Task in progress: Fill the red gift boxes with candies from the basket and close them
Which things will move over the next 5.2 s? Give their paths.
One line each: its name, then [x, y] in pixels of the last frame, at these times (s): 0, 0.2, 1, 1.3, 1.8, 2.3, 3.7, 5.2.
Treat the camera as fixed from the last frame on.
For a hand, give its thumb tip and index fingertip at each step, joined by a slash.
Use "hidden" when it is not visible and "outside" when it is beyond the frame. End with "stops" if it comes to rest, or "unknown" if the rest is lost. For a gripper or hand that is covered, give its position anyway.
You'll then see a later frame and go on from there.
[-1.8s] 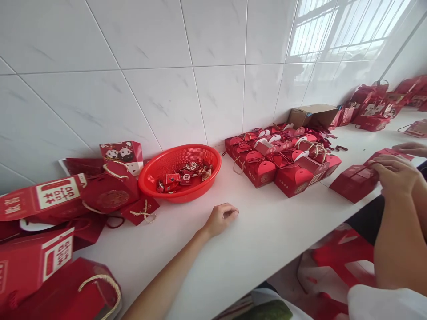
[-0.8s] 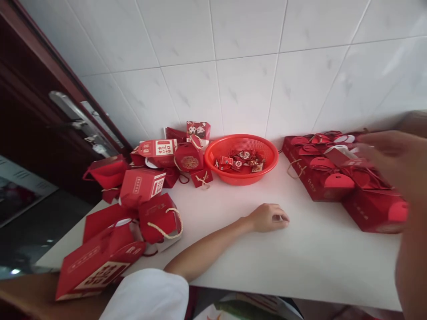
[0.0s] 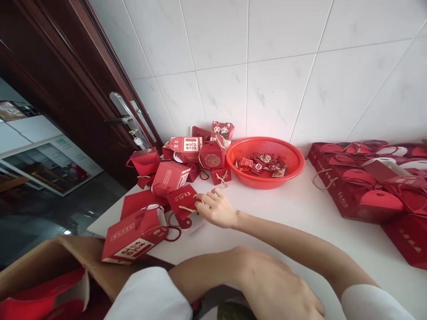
red gift box with gold rope handle: [183, 203] [197, 203] [269, 210] [278, 220] [292, 229] [267, 233] [268, 210] [265, 206]
left hand: outside outside [267, 197]/[277, 189] [255, 196]/[274, 188] [288, 203]/[286, 203] [266, 215]/[277, 206] [257, 211]/[265, 193] [257, 205]/[252, 191]
right hand: [198, 206]/[196, 207] [211, 191]/[213, 194] [282, 186]/[277, 184] [282, 208]/[276, 191] [299, 208]/[282, 192] [292, 208]/[281, 200] [283, 214]/[279, 192] [286, 187]/[283, 185]

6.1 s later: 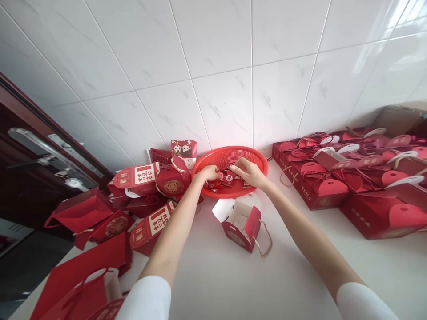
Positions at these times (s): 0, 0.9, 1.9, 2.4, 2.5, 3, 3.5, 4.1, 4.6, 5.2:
handful of red wrapped candies: hidden [240, 156] [247, 158] [253, 155] [252, 155] [251, 155] [249, 155] stops
left hand: [221, 180]/[219, 176] [233, 161]/[235, 168] [233, 162]/[233, 156] [236, 189]/[238, 184] [230, 195]/[236, 190] [221, 189]/[217, 186] [234, 176]/[232, 172] [228, 169]/[228, 168] [231, 170]/[217, 172] [222, 183]/[220, 184]
right hand: [231, 166]/[237, 169] [240, 157]/[246, 159] [244, 153]/[245, 156] [250, 148]/[253, 155] [249, 148]/[251, 154] [247, 150]/[250, 156] [247, 151]/[250, 156] [246, 152]/[247, 153] stops

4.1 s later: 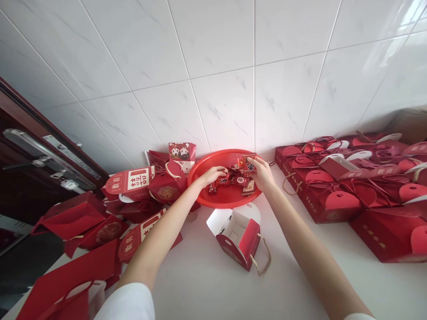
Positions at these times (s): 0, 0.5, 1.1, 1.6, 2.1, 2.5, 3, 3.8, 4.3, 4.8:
handful of red wrapped candies: [248, 164] [249, 164] [249, 166] [249, 166] [248, 165] [243, 167] [244, 166] [245, 166] [226, 219] [232, 245]
left hand: [227, 175]/[228, 174] [231, 176]/[215, 177] [221, 189]/[218, 190] [219, 183]/[218, 184] [222, 187]/[219, 183] [233, 166]/[233, 166] [235, 165]/[238, 161] [237, 197]/[238, 199] [220, 251]/[230, 219] [220, 255]/[230, 220]
right hand: [246, 158]/[247, 160] [247, 158]/[247, 160] [246, 158]/[246, 161] [246, 158]/[245, 160] [245, 158]/[246, 161] [243, 160]/[245, 163] [242, 161]/[243, 162] [242, 161]/[241, 163] [228, 226]/[227, 230] [236, 239]/[230, 232]

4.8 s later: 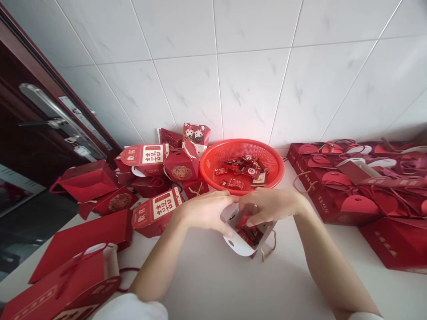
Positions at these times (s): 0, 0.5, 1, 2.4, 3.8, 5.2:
red gift box with gold rope handle: [247, 230] [248, 227] [248, 227] [251, 230] [265, 243] [271, 236]
left hand: [232, 236]/[242, 206] [228, 174]/[234, 171] [233, 182]/[230, 182] [234, 237]/[237, 212] [268, 250]/[264, 233] [258, 207]/[264, 190]
right hand: [249, 224]/[242, 217] [264, 187]/[257, 184] [272, 178]/[266, 176] [278, 231]/[273, 228] [287, 212]/[273, 214] [276, 220]/[276, 223]

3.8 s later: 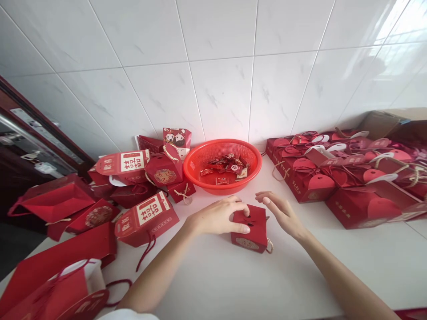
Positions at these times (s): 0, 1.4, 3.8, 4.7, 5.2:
red gift box with gold rope handle: [250, 228] [250, 218] outside hidden hidden
left hand: [251, 232]/[248, 219] [232, 191]/[239, 178] [268, 246]/[276, 241] outside/[299, 314] outside
right hand: [264, 197]/[255, 202] [253, 202]/[254, 207] outside [250, 190]/[246, 189] [140, 238]/[125, 203]

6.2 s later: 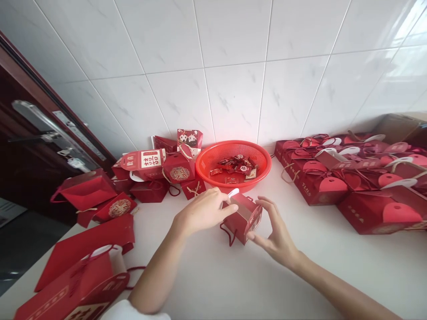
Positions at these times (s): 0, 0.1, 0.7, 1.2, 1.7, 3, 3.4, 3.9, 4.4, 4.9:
small bunch of red wrapped candies: hidden hidden hidden hidden hidden hidden hidden [244, 151] [258, 143] [257, 143]
left hand: [240, 204]/[226, 217] [239, 200]/[224, 217] [226, 227]/[228, 202] [220, 232]/[223, 205] [219, 228]/[219, 205] [233, 163]/[240, 154] [232, 170]/[237, 168] [239, 152]/[243, 152] [242, 173]/[245, 165] [235, 169]/[237, 161]
right hand: [247, 229]/[254, 203] [251, 213]/[249, 208] [257, 221]/[251, 187] [257, 224]/[254, 194] [255, 220]/[249, 191] [248, 160]/[241, 156] [250, 153]/[245, 148] [240, 154]/[242, 154] [252, 145]/[255, 145] [252, 142]/[255, 144]

